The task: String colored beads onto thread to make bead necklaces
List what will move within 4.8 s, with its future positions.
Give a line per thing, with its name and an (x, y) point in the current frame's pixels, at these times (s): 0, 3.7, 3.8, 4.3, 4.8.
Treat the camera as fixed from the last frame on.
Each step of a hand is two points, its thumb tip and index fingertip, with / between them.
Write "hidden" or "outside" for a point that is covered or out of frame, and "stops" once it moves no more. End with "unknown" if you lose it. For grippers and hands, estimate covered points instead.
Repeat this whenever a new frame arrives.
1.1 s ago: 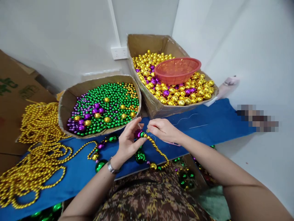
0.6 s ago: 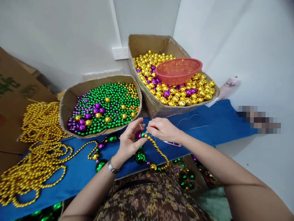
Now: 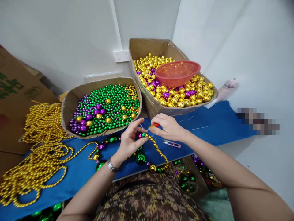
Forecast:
red lighter with yellow top: (155, 125) (172, 149) stops
thin white thread: hidden (127, 115) (120, 109) (131, 155) (142, 144)
left hand: (148, 138)/(143, 119) (120, 101)/(133, 88) (116, 104)/(134, 95) (123, 126)/(132, 130) (143, 136)/(148, 131)

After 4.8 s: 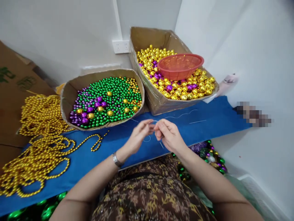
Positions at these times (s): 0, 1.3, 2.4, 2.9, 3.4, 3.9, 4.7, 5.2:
long strand of small gold beads: (40, 144) (49, 138) (50, 136) (53, 134) (54, 133) (50, 135) (46, 136) (47, 136)
thin white thread: (149, 134) hidden (142, 130) (144, 129) (141, 140) (135, 137) (136, 139) (137, 139)
left hand: (150, 126)/(153, 122) (123, 126)/(124, 128) (136, 131)/(138, 133) (136, 132)/(137, 133) (138, 133)/(138, 137) (135, 132)/(135, 133) (135, 133)/(135, 138) (133, 134)/(135, 137)

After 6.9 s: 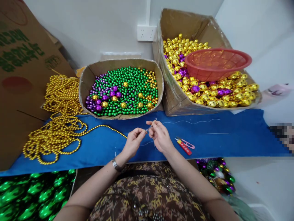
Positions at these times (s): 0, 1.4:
thin white thread: (149, 135) (154, 140)
left hand: (147, 131)/(146, 134) (143, 137)/(143, 136)
right hand: (152, 123)/(152, 125) (153, 113)/(152, 113)

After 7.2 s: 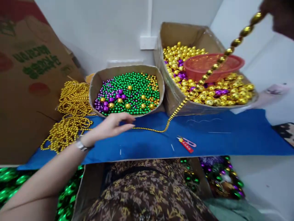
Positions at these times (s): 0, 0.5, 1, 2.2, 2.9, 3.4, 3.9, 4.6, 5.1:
long strand of small gold beads: hidden (76, 118) (100, 112) (91, 117) (85, 117) (88, 114) (84, 113) (84, 113) (81, 111)
left hand: (131, 125)/(134, 120) (159, 121)/(157, 124) unknown

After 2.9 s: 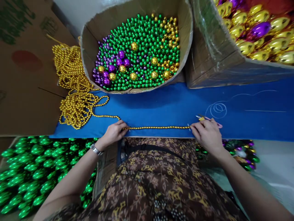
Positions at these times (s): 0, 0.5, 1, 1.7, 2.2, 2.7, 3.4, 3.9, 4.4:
long strand of small gold beads: (75, 95) (75, 90) (70, 89) (68, 89) (68, 87) (68, 86) (65, 88) stops
thin white thread: (217, 110) (217, 110) (217, 110) (217, 110) (217, 110) (217, 110) (168, 105) (155, 100) (186, 104)
short strand of small gold beads: hidden hidden hidden hidden (192, 92) (190, 92) (204, 93) stops
left hand: (127, 129)/(129, 129) (126, 120)/(126, 120) (138, 104)/(137, 105) (138, 112)/(137, 114) unknown
right hand: (191, 127)/(192, 126) (194, 118)/(195, 118) (172, 103)/(168, 97) (141, 113)/(143, 110) (160, 104)/(161, 102) (161, 106)/(162, 103) (166, 104)/(165, 100) (163, 100)/(164, 101) (227, 100)/(224, 95)

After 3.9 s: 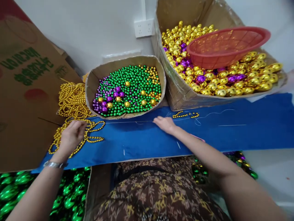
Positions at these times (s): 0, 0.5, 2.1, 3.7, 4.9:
pink thread snips: (199, 139) (199, 139) (164, 122) hidden (247, 160)
thin white thread: (147, 123) (174, 124) (159, 125) (252, 176) (236, 144)
left hand: (87, 125)/(88, 125) (121, 131)/(122, 131) (117, 125)/(119, 124) (240, 157)/(236, 159) (233, 141)/(229, 142)
right hand: (154, 122)/(155, 122) (202, 120)/(200, 115) (164, 126)/(165, 122) unknown

